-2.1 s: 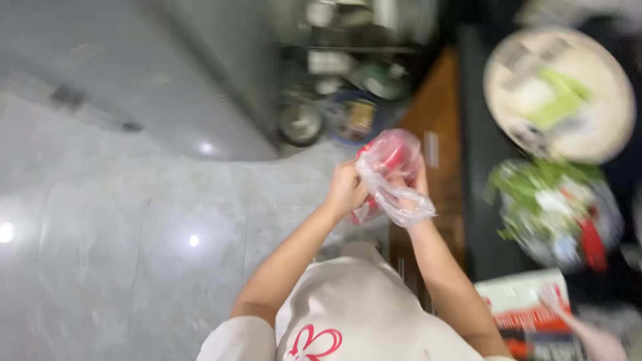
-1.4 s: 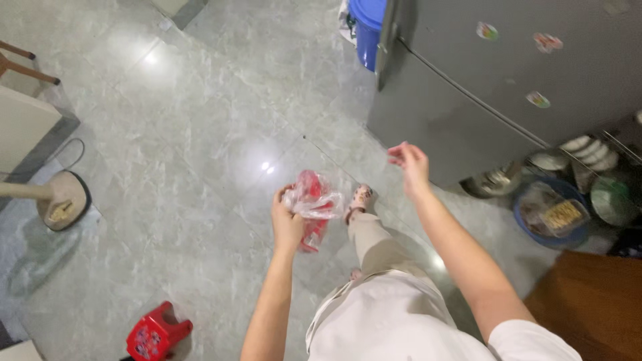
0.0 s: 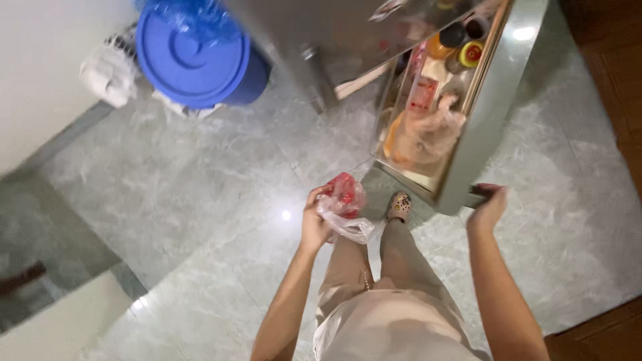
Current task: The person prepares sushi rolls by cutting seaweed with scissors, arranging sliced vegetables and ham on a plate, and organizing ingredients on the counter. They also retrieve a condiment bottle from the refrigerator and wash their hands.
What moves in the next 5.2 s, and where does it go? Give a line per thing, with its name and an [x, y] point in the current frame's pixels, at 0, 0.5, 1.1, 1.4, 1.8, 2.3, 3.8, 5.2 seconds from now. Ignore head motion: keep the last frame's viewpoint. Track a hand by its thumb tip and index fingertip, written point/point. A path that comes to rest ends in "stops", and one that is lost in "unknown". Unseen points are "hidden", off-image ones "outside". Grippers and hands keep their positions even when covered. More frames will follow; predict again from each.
clear plastic bag with red packet: [344, 205] [364, 203] [361, 213] [372, 219] [395, 211] hidden hidden hidden
grey lower refrigerator door: [463, 100] [530, 187] [530, 187] [530, 187] [530, 187] [530, 187] [530, 187] [435, 57]
mayonnaise squeeze bottle with red cap: hidden hidden hidden hidden [460, 274] [431, 281] [574, 174] [359, 119]
left hand: [340, 212]/[339, 196] [355, 211]/[355, 194] [356, 220]/[353, 201] [367, 227]/[364, 205] [388, 208]/[390, 197] [454, 194]/[449, 185] [375, 227]/[377, 223] [299, 164]/[308, 160]
right hand: [508, 185]/[486, 185] [532, 211]/[539, 205] [456, 181]/[480, 173] [479, 199]/[493, 190] [461, 277]/[469, 281] [430, 286]/[434, 285] [536, 238]/[534, 235] [375, 111]/[363, 109]

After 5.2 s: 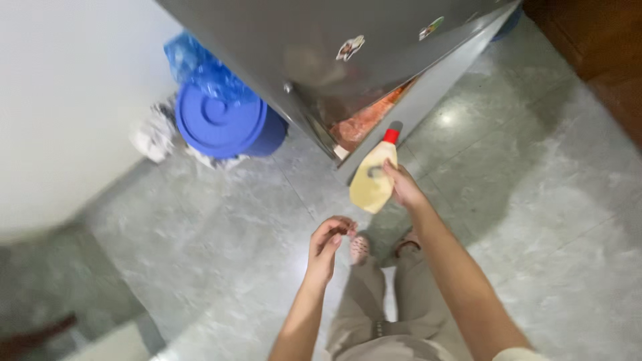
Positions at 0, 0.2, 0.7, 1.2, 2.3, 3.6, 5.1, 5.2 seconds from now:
grey lower refrigerator door: [426, 92] [417, 94] [331, 116] [331, 116] [331, 116] [331, 116] hidden hidden
mayonnaise squeeze bottle with red cap: [374, 174] [375, 163] [463, 206] [623, 188] outside hidden hidden hidden
left hand: [339, 237]/[346, 229] [315, 223]/[325, 219] [375, 169]/[380, 174] [557, 76]/[559, 86] outside outside outside outside
right hand: [386, 161]/[374, 164] [393, 154]/[380, 151] [482, 212]/[468, 202] outside outside outside outside outside

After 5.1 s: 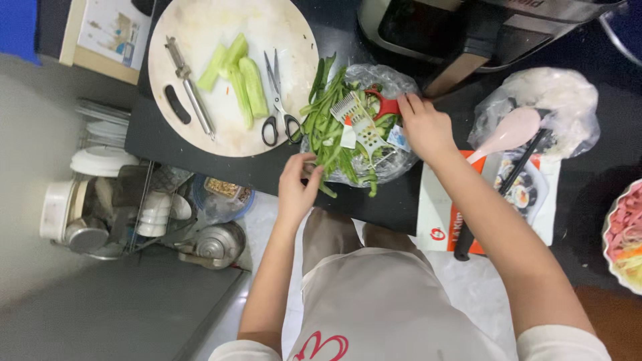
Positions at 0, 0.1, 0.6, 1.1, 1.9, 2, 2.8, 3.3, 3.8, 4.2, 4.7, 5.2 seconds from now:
red vegetable peeler: [386, 104] [386, 106] [426, 126] [426, 137] [404, 118] [373, 98] [300, 50] stops
white handheld grater: [362, 124] [362, 124] [374, 148] [359, 119] [286, 79] [247, 31] [217, 29] stops
clear plastic bag of cucumber peels: [361, 125] [361, 125] [361, 125] [361, 125] [361, 125] [361, 125] [361, 125] [361, 125] [375, 127] [380, 125] [380, 126] [384, 130]
left hand: [319, 170]/[313, 159] [321, 168]/[315, 156] [364, 137]/[376, 123] [377, 146]/[382, 136] [279, 73]/[276, 66] [253, 36]/[241, 22] [256, 54]/[242, 30] [328, 152]/[324, 136] [323, 163]/[315, 151] [343, 117]/[322, 94] [374, 150]/[380, 130] [324, 153]/[321, 140]
right hand: [408, 122]/[402, 96] [405, 120]/[402, 99] [434, 148]/[444, 128] [430, 154]/[442, 136] [417, 135]/[423, 112] [387, 115]/[392, 90] [357, 94]/[358, 86] [430, 157]/[439, 153] [427, 150]/[434, 152] [421, 148]/[429, 153] [429, 150]/[436, 154] [458, 152]/[462, 157]

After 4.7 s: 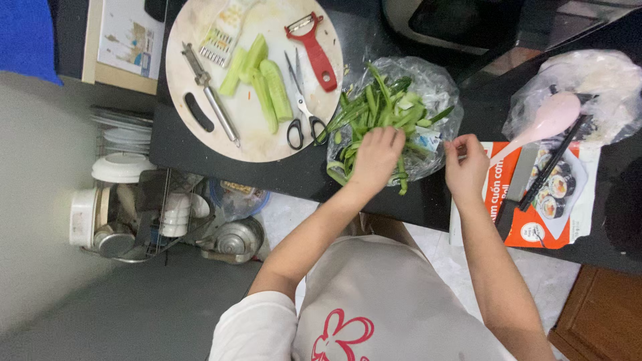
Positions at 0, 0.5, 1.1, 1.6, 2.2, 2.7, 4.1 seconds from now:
clear plastic bag of cucumber peels: [395, 122] [401, 126] [418, 127] [410, 125] [419, 131] [419, 126] [415, 133]
left hand: [389, 146]/[394, 126] [341, 154]/[337, 141] [367, 141]/[367, 134] [327, 119]/[331, 109] [343, 75]/[343, 74] [391, 106]/[401, 99] [400, 135]/[403, 127]
right hand: [446, 143]/[454, 147] [476, 143]/[480, 148] [507, 160]/[509, 168] [464, 160]/[474, 161] [464, 164]/[472, 163] [474, 158]/[488, 150] [422, 143]/[423, 135]

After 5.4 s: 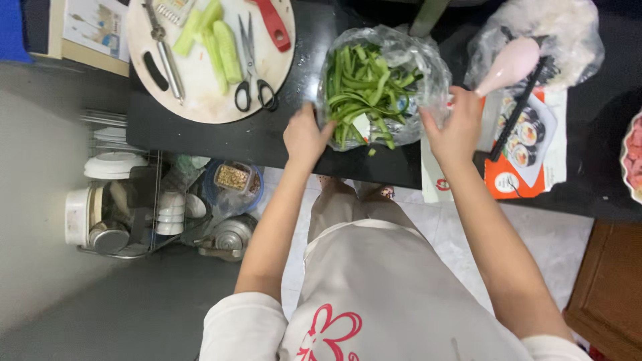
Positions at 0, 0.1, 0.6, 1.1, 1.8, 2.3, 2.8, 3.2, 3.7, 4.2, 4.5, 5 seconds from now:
clear plastic bag of cucumber peels: [379, 88] [380, 88] [386, 92] [394, 76] [356, 100] [349, 109] [356, 110] [351, 100] [347, 99] [365, 100] stops
black-handled kitchen knife: [485, 138] [485, 138] [485, 138] [485, 138] [485, 138] [485, 138] [485, 138] [485, 138] [485, 138] [485, 138] [490, 166] [474, 125]
pair of black chopsticks: [518, 109] [518, 109] [518, 109] [518, 109] [518, 109] [518, 109] [518, 109] [518, 109] [518, 109] [518, 109] [530, 115] [529, 118]
left hand: [332, 117]/[315, 106] [331, 115]/[324, 114] [333, 90]/[333, 90] [310, 28]/[312, 31] [340, 55]/[344, 44] [400, 56]/[397, 47] [395, 54]/[399, 49] [384, 129]/[398, 120] [396, 157]/[397, 136] [469, 164]/[471, 136] [498, 161]/[480, 127] [454, 139]/[460, 119]
right hand: [425, 111]/[449, 94] [432, 97]/[439, 97] [413, 104]/[427, 87] [549, 39]/[546, 58] [375, 166]/[380, 162] [415, 165]/[420, 164] [428, 143]/[424, 141] [456, 117]/[449, 120] [448, 141]/[451, 127] [504, 179]/[521, 180] [505, 145]/[522, 149] [504, 147]/[515, 152]

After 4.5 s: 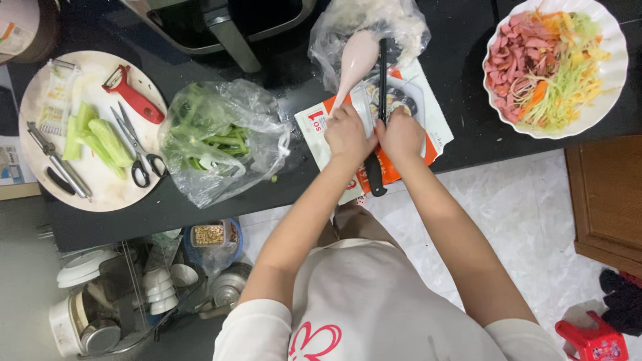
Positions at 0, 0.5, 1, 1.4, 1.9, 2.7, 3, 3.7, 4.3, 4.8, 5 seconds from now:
black-handled kitchen knife: [368, 145] [340, 114] [319, 106] [243, 153] [83, 187] stops
pair of black chopsticks: [382, 88] [385, 91] [387, 96] [374, 113] [154, 144] [130, 115] [100, 116] stops
pink rice paddle: [355, 64] [355, 64] [355, 64] [355, 64] [355, 64] [355, 64] [355, 64] [346, 81] [73, 167] [58, 165] [58, 165]
left hand: [375, 137]/[344, 114] [334, 132]/[329, 113] [305, 126]/[305, 104] [250, 202]/[231, 166] [121, 199]/[92, 191] [122, 189]/[94, 181] [125, 162]/[94, 147] [333, 120]/[322, 116] [111, 200]/[111, 207] [120, 183]/[103, 167] [265, 211]/[267, 190]
right hand: [379, 121]/[396, 118] [381, 122]/[395, 123] [390, 130]/[401, 130] [394, 168]/[384, 160] [206, 175]/[218, 171] [172, 148]/[181, 140] [238, 123]/[236, 112] [392, 101]/[386, 110] [204, 133]/[205, 138] [270, 140]/[270, 142] [403, 128]/[403, 126]

